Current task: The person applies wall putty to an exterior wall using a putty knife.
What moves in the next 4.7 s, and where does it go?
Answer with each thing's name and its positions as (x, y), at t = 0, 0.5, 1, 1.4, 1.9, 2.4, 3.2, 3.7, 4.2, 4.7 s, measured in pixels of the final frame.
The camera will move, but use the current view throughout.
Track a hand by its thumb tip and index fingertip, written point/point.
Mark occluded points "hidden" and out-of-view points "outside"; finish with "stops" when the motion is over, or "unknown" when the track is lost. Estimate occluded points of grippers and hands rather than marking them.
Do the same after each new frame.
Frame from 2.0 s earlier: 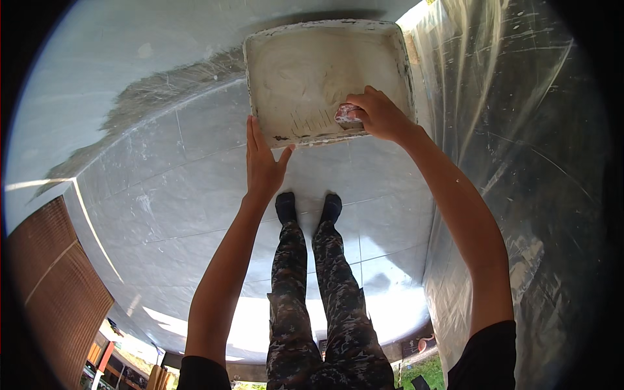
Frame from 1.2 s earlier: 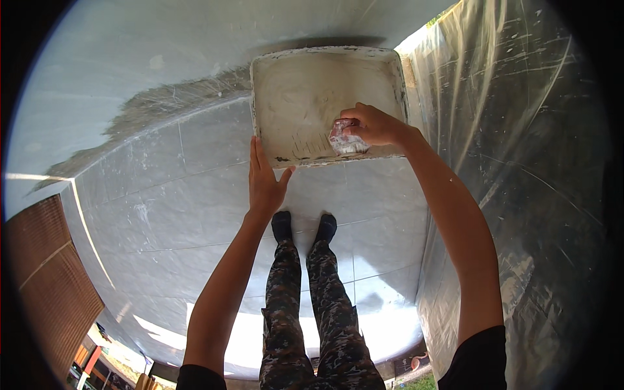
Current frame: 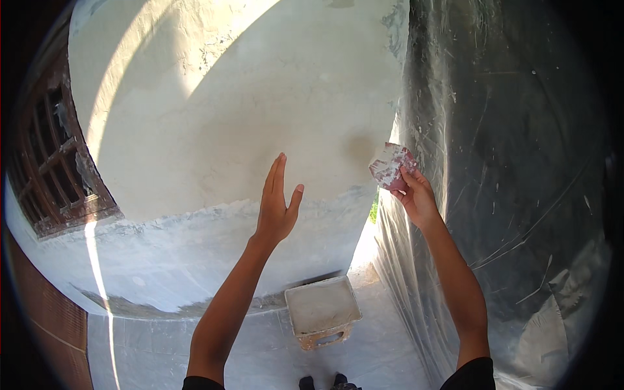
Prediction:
red plastic putty scraper: (392, 167) (407, 50) outside (345, 8) (348, 36) (367, 13) outside outside outside outside
left hand: (299, 187)/(283, 155) (308, 73)/(292, 40) (304, 41)/(293, 11) (305, 42)/(296, 12) (303, 37)/(297, 7) (307, 32)/(300, 4) unknown
right hand: (403, 169)/(397, 164) (414, 50)/(407, 49) (364, 5)/outside (353, 16)/(346, 5) (361, 54)/(350, 38) (367, 14)/(377, 12) outside outside outside outside

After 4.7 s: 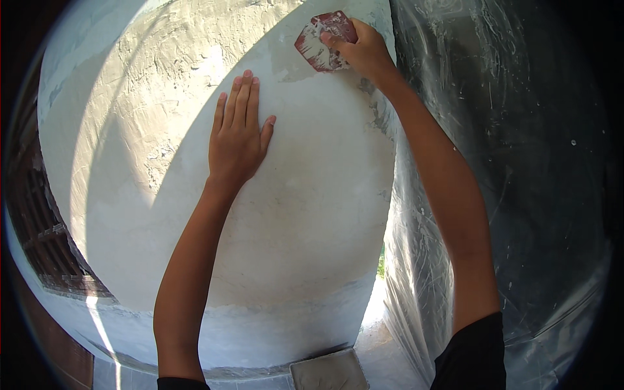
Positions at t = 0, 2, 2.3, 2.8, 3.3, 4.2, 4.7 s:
red plastic putty scraper: (326, 41) (363, 20) (361, 15) (369, 15) (317, 30) (337, 49) (383, 43)
right hand: (326, 36)/(337, 33) (368, 10)/(373, 16) (356, 9)/(364, 13) (365, 6)/(373, 11) (316, 25)/(328, 23) (337, 48)/(350, 49) (375, 33)/(382, 40)

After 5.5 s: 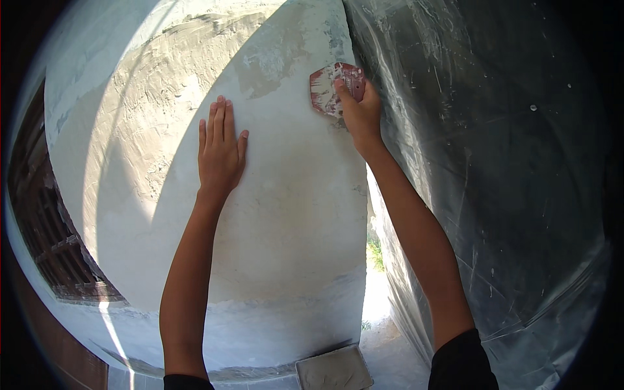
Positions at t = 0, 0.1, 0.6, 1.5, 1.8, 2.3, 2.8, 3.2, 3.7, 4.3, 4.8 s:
red plastic putty scraper: (336, 89) (337, 125) (360, 235) (364, 374) (360, 376) (352, 380) stops
left hand: (241, 132)/(228, 102) (241, 141)/(227, 113) (293, 237)/(283, 212) (315, 389)/(307, 378) outside outside/(299, 389) stops
right hand: (335, 83)/(342, 87) (338, 116)/(341, 121) (365, 230)/(362, 227) (365, 370)/(368, 372) (362, 374)/(364, 373) (355, 378)/(355, 375) stops

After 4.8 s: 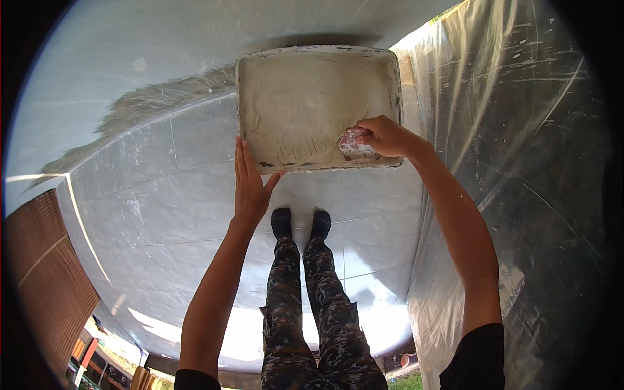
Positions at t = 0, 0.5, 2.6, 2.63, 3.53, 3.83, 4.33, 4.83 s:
red plastic putty scraper: (357, 142) (376, 126) hidden hidden hidden hidden hidden hidden
right hand: (355, 141)/(356, 137) (373, 122)/(375, 123) unknown

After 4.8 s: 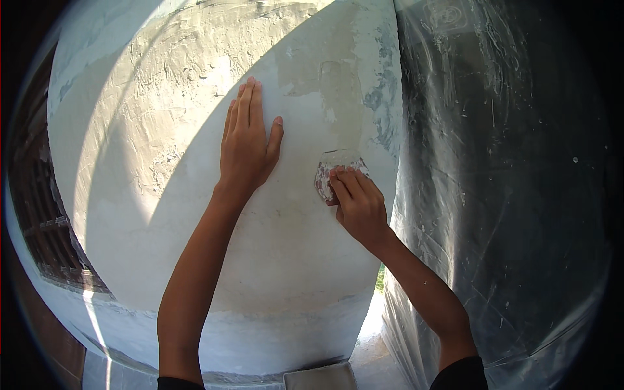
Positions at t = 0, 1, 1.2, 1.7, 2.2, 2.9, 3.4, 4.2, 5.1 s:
red plastic putty scraper: (338, 180) (328, 90) (328, 114) (335, 172) (340, 116) (366, 81) (376, 60) (372, 66) (381, 69)
right hand: (338, 187)/(336, 175) (340, 102)/(329, 82) (340, 128)/(329, 106) (347, 185)/(338, 166) (350, 132)/(344, 113) (371, 67)/(370, 72) (375, 48)/(378, 55) (371, 53)/(379, 59) (383, 56)/(388, 63)

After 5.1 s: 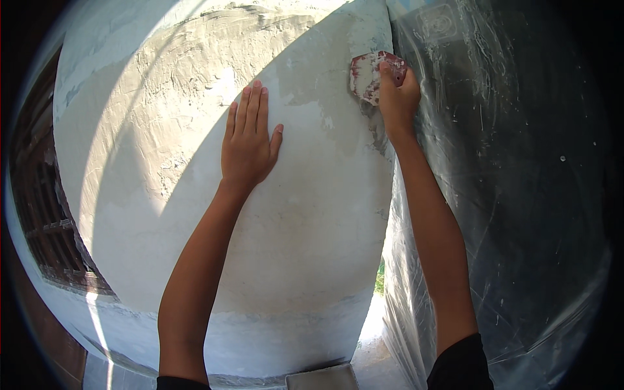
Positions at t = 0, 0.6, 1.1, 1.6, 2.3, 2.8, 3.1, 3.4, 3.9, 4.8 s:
red plastic putty scraper: (376, 77) (366, 61) (373, 73) (363, 84) (386, 94) (383, 92) (365, 82) (358, 78) (371, 77) (369, 92)
right hand: (378, 64)/(384, 71) (365, 50)/(373, 59) (371, 60)/(377, 67) (362, 72)/(370, 77) (390, 80)/(390, 81) (384, 78)/(387, 81) (374, 67)/(377, 70) (363, 65)/(366, 70) (368, 63)/(373, 67) (374, 77)/(375, 82)

